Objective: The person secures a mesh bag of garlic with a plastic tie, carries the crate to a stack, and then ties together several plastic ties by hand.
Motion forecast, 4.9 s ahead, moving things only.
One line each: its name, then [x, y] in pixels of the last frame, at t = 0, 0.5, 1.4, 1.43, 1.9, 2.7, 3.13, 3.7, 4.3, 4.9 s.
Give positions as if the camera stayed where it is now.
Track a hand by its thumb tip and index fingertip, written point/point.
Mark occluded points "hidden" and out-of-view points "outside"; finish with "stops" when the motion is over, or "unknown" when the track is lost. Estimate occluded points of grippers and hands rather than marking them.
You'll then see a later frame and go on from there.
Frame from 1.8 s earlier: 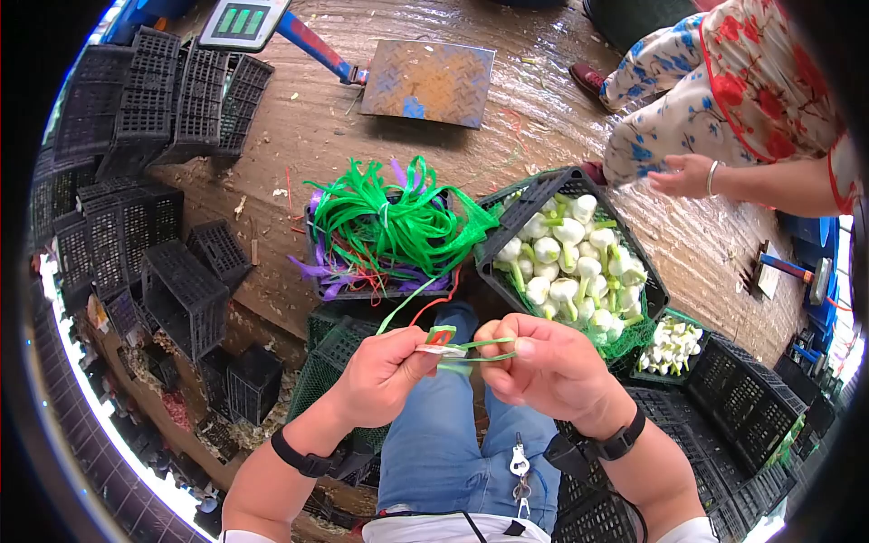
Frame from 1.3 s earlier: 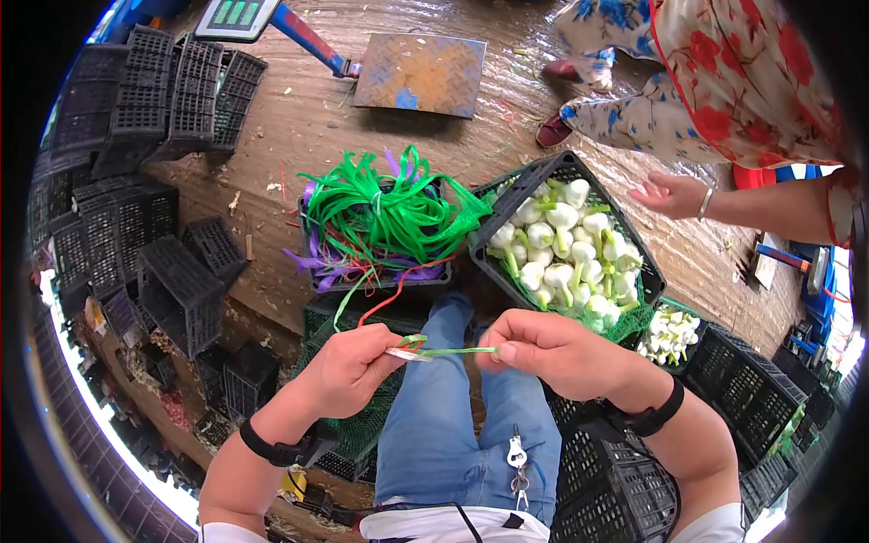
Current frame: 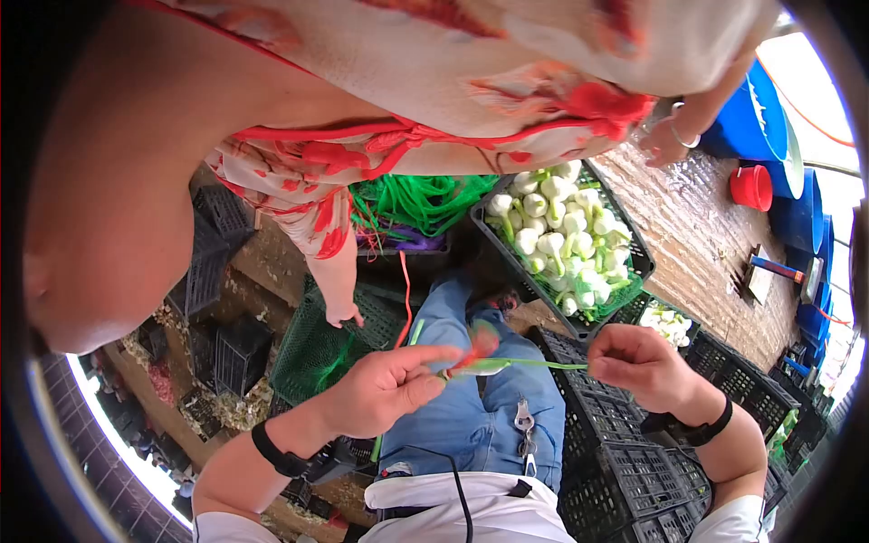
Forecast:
bunch of green, red and white plastic ties: [478, 362] [591, 467] outside outside hidden outside hidden hidden hidden hidden
left hand: [441, 391]/[456, 372] [529, 494]/[551, 469] outside outside unknown
right hand: [590, 365]/[594, 372] [720, 435]/[722, 437] unknown

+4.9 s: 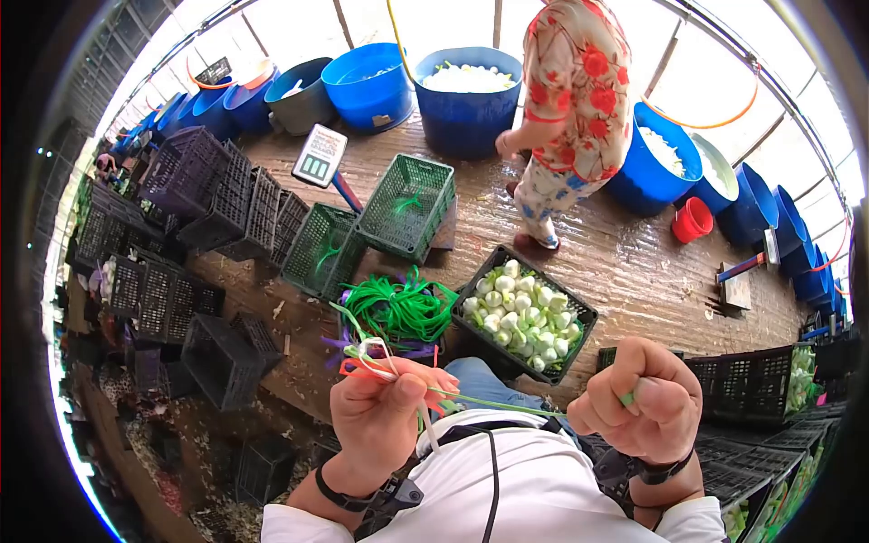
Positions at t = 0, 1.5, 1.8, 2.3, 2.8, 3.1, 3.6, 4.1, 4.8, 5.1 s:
bunch of green, red and white plastic ties: [380, 364] [459, 345] [459, 336] [433, 296] [455, 297] [466, 291] [469, 274] [457, 264] [438, 241] [434, 230]
left hand: [407, 381]/[426, 379] [455, 352]/[475, 354] [456, 338]/[469, 346] [427, 293]/[428, 314] [449, 307]/[448, 301] [465, 302]/[457, 290] [462, 290]/[454, 279] [451, 278]/[445, 265] [415, 234]/[415, 227] [416, 228]/[415, 219]
right hand: [645, 384]/[635, 404] [507, 375]/[508, 368] [487, 358]/[495, 343] [459, 335]/[455, 326] [475, 315]/[466, 325] [484, 309]/[472, 319] [485, 292]/[496, 267] [492, 303]/[485, 268] [488, 296]/[482, 267] [496, 295]/[494, 278]

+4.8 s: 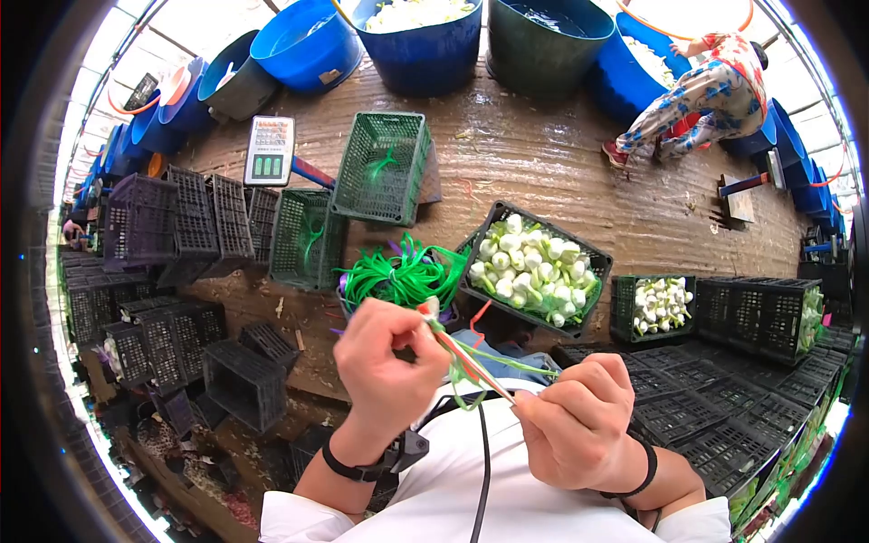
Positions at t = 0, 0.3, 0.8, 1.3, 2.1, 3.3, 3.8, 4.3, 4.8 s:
bunch of green, red and white plastic ties: [455, 348] [447, 334] [473, 358] [515, 390] [483, 451] [461, 415] [481, 409] [484, 388] [471, 374]
left hand: [419, 327]/[418, 326] [417, 316]/[414, 311] [443, 358]/[445, 361] [497, 408]/[490, 385] [455, 474]/[435, 460] [436, 406]/[433, 418] [464, 414]/[467, 403] [482, 401]/[478, 384] [463, 380]/[472, 363]
right hand: [533, 413]/[524, 396] [543, 418]/[542, 415] [519, 377]/[521, 368] [529, 420]/[549, 412] [581, 472]/[627, 464] [475, 425]/[480, 416] [490, 427]/[485, 411] [496, 392]/[491, 381] [500, 380]/[492, 374]

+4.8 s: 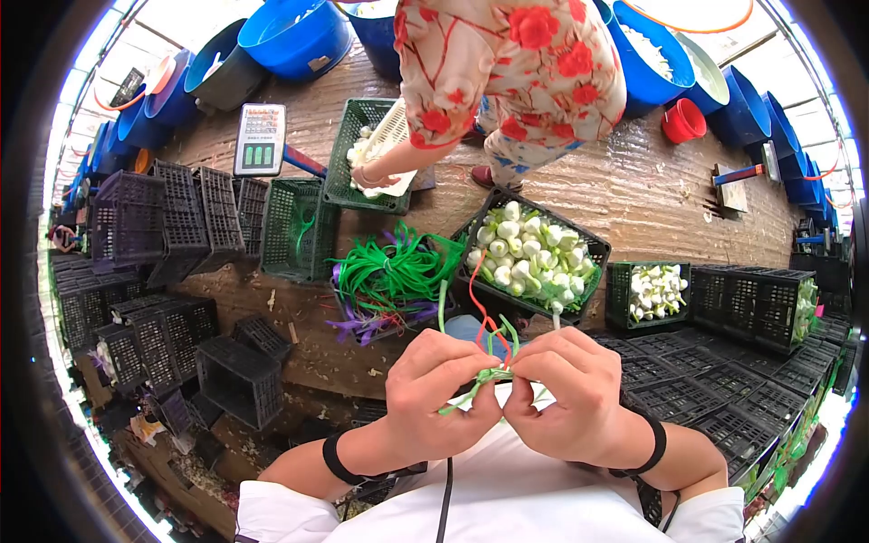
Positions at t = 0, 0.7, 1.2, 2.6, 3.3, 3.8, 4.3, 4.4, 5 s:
bunch of green, red and white plastic ties: [496, 372] [475, 371] [476, 370] [404, 344] [380, 333] [386, 318] stops
single green plastic tie: hidden hidden hidden [644, 346] [530, 303] [512, 294] [518, 310] [536, 315] [565, 283]
left hand: [485, 378]/[497, 361] [472, 389]/[480, 379] [481, 383]/[490, 379] [365, 332]/[380, 329] [353, 316]/[352, 315] [380, 302]/[365, 297] [507, 312]/[516, 287] [529, 321]/[541, 289] [538, 246]/[556, 256]
right hand: [525, 377]/[520, 372] [499, 401]/[510, 398] [510, 405]/[514, 408] [709, 288]/[704, 288] [544, 289]/[534, 287] [516, 305]/[515, 303] [523, 315]/[515, 311] [532, 310]/[527, 308] [580, 309]/[573, 314]

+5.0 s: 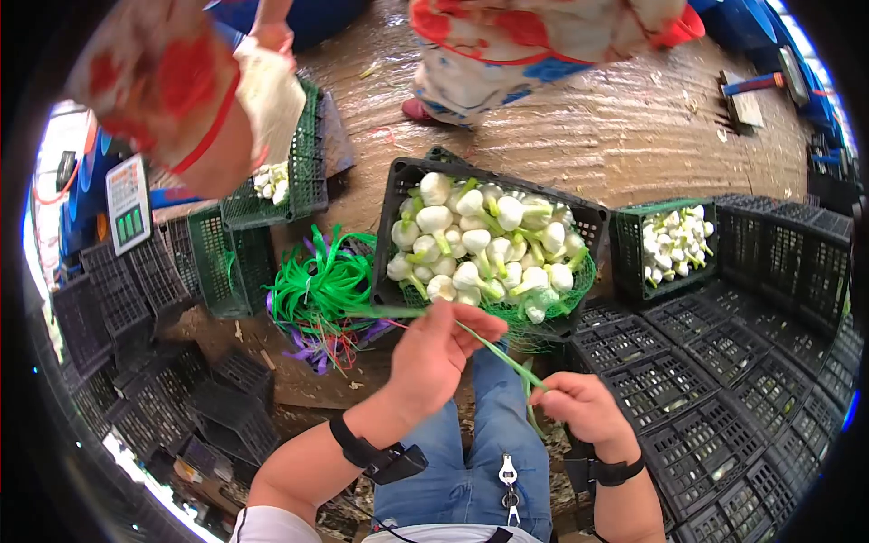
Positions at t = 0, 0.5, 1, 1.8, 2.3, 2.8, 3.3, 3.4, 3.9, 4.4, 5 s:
single green plastic tie: [505, 358] [680, 304] [599, 284] [590, 281] [570, 234] [612, 254] [611, 285] [624, 271] [624, 262] [658, 261] [624, 274]
green mesh bag of garlic: [540, 304] [540, 304] [533, 313] [503, 303] [517, 299] [513, 291] [504, 279] [508, 279] [546, 303] [522, 273] [550, 297]
left hand: [438, 298]/[477, 314] [511, 318]/[498, 264] [531, 316]/[530, 309] [486, 312]/[493, 239] [520, 284]/[546, 265] [529, 279]/[549, 268] [527, 269]/[536, 242] [530, 268]/[537, 244] [543, 297]/[570, 267] [549, 261]/[541, 269] [546, 328]/[578, 266]
right hand: [542, 394]/[530, 400] [673, 344]/[681, 336] [535, 318]/[586, 266] [500, 273]/[516, 274] [514, 285]/[524, 279] [554, 304]/[582, 272] [591, 294]/[602, 303] [622, 286]/[623, 285] [586, 273]/[587, 264] [646, 299]/[651, 288] [574, 290]/[588, 301]

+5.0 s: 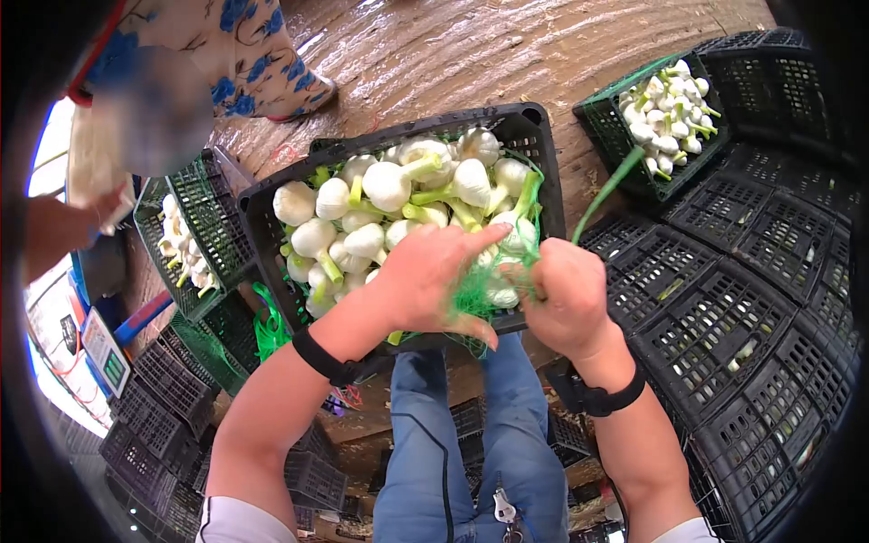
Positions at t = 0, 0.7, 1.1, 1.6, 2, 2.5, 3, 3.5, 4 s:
single green plastic tie: [595, 206] [609, 199] [588, 254] [555, 248] [536, 213] [517, 224] [608, 230] [488, 178] [565, 214]
green mesh bag of garlic: [478, 293] [526, 332] [506, 368] [564, 348] [472, 301] [454, 338] [493, 299] [487, 328] [489, 326]
left hand: [491, 344]/[504, 225] [547, 343]/[527, 328] [530, 388]/[493, 378] [528, 368]/[533, 343] [469, 329]/[487, 258] [506, 269]/[523, 209] [502, 291]/[518, 279] [505, 287]/[504, 269] [489, 287]/[486, 277]
right hand: [509, 271]/[539, 284] [592, 280]/[582, 274] [586, 311]/[574, 302] [464, 299]/[472, 248] [471, 274]/[480, 231] [471, 288]/[443, 253] [612, 271]/[594, 202] [502, 255]/[471, 187] [528, 286]/[518, 267]

